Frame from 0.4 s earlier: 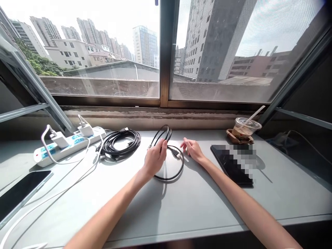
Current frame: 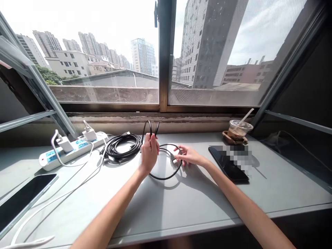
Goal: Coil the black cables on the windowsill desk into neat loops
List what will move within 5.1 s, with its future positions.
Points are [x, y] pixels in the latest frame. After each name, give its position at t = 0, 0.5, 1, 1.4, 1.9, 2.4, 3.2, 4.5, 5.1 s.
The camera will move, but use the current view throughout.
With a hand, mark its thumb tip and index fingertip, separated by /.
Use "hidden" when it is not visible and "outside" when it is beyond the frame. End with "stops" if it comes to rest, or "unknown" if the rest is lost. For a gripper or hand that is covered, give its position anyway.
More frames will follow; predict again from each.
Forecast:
black cable: [162, 152] [162, 129] [173, 137] [178, 143] [179, 148] [178, 139] [154, 141] [181, 142] [172, 143]
left hand: [154, 136]/[156, 141] [116, 131]/[124, 128] [148, 145]/[153, 139] [164, 149]/[172, 146] [175, 160]/[179, 158] [176, 147]/[188, 164] [148, 136]/[149, 131] [167, 143]/[154, 142] [160, 136]/[162, 137]
right hand: [174, 157]/[173, 152] [197, 133]/[191, 132] [194, 136]/[189, 133] [190, 140]/[184, 138] [186, 142]/[185, 138] [194, 136]/[192, 131] [178, 151]/[179, 140] [199, 140]/[199, 158] [181, 145]/[180, 137]

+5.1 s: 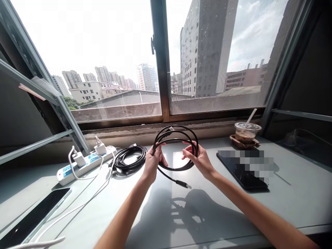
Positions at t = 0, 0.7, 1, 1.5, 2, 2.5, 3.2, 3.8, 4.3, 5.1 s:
black cable: [175, 149] [177, 164] [179, 166] [179, 165] [179, 165] [178, 165] [182, 165] [175, 161] [175, 158] [169, 151]
left hand: [163, 143]/[165, 145] [172, 154]/[166, 159] [171, 147]/[168, 146] [174, 148]/[172, 149] [174, 150]/[169, 157] [173, 148]/[163, 161] [175, 151]/[171, 161] [170, 158]/[169, 160] [167, 159]/[163, 153] [151, 155]/[146, 149]
right hand: [183, 150]/[183, 143] [184, 152]/[183, 140] [186, 147]/[185, 144] [187, 147]/[186, 143] [186, 147]/[184, 145] [193, 142]/[184, 138] [190, 147]/[186, 143] [187, 158]/[185, 150] [187, 159]/[187, 149] [192, 157]/[191, 148]

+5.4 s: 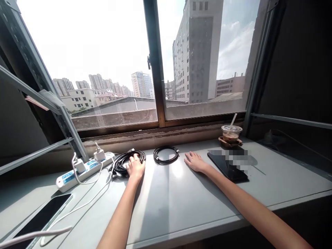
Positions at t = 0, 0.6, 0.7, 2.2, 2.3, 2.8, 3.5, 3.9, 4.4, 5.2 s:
black cable: [129, 160] [130, 161] [130, 161] [161, 147] [173, 153] [190, 167] [187, 169] [173, 151] [177, 152] [156, 131]
left hand: [143, 160]/[139, 157] [144, 160]/[139, 157] [144, 160]/[139, 157] [163, 161]/[162, 163] [171, 167]/[172, 167] [195, 182]/[196, 184] [191, 181]/[187, 189] [167, 155]/[168, 161] [180, 173]/[184, 168] [165, 135]/[167, 133]
right hand: [185, 160]/[186, 154] [185, 158]/[186, 153] [184, 158]/[186, 153] [178, 165]/[175, 158] [174, 169]/[172, 164] [171, 173]/[173, 172] [173, 171]/[176, 170] [174, 172]/[168, 162] [185, 143]/[175, 148] [184, 126]/[179, 123]

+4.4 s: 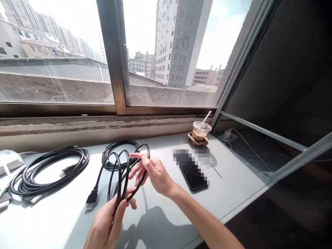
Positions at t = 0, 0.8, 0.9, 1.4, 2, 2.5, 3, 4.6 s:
black cable: [124, 174] [61, 154] [45, 134] [57, 110] [71, 128] [106, 123] [94, 150] hidden
left hand: [124, 207]/[134, 196] [88, 158]/[100, 148] [82, 125]/[101, 120] unknown
right hand: [142, 156]/[126, 161] [136, 138]/[131, 125] [115, 128]/[115, 108] [142, 84]/[136, 76] [104, 79]/[109, 80] [112, 107]/[117, 94] [92, 127]/[40, 102] unknown

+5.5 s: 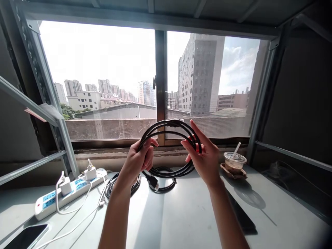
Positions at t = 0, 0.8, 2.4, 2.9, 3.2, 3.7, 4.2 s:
black cable: [169, 148] [172, 154] [161, 154] [169, 144] [167, 151] [166, 158] [164, 179]
left hand: [155, 138]/[156, 146] [153, 134]/[161, 154] [139, 131]/[141, 148] unknown
right hand: [182, 144]/[189, 124] [192, 139]/[195, 130] [174, 142]/[174, 133] [180, 133]/[180, 127] unknown

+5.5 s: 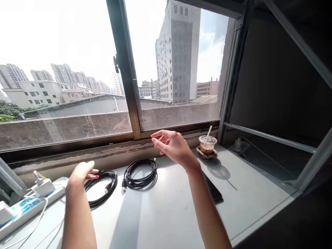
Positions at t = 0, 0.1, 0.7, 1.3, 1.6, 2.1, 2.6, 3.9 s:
black cable: [98, 189] [95, 188] [72, 151] [74, 145] [73, 149] [91, 153] [112, 151] [122, 145]
left hand: [95, 162]/[93, 166] [86, 162]/[85, 165] [32, 136]/[42, 135] outside/[18, 149] outside outside outside/[38, 157] [4, 152]/[29, 155]
right hand: [153, 140]/[151, 140] [154, 140]/[152, 140] [125, 171]/[138, 183] [124, 143]/[118, 156] [154, 126]/[154, 136] [176, 121]/[173, 130] [177, 161]/[157, 141] [196, 118]/[181, 115]

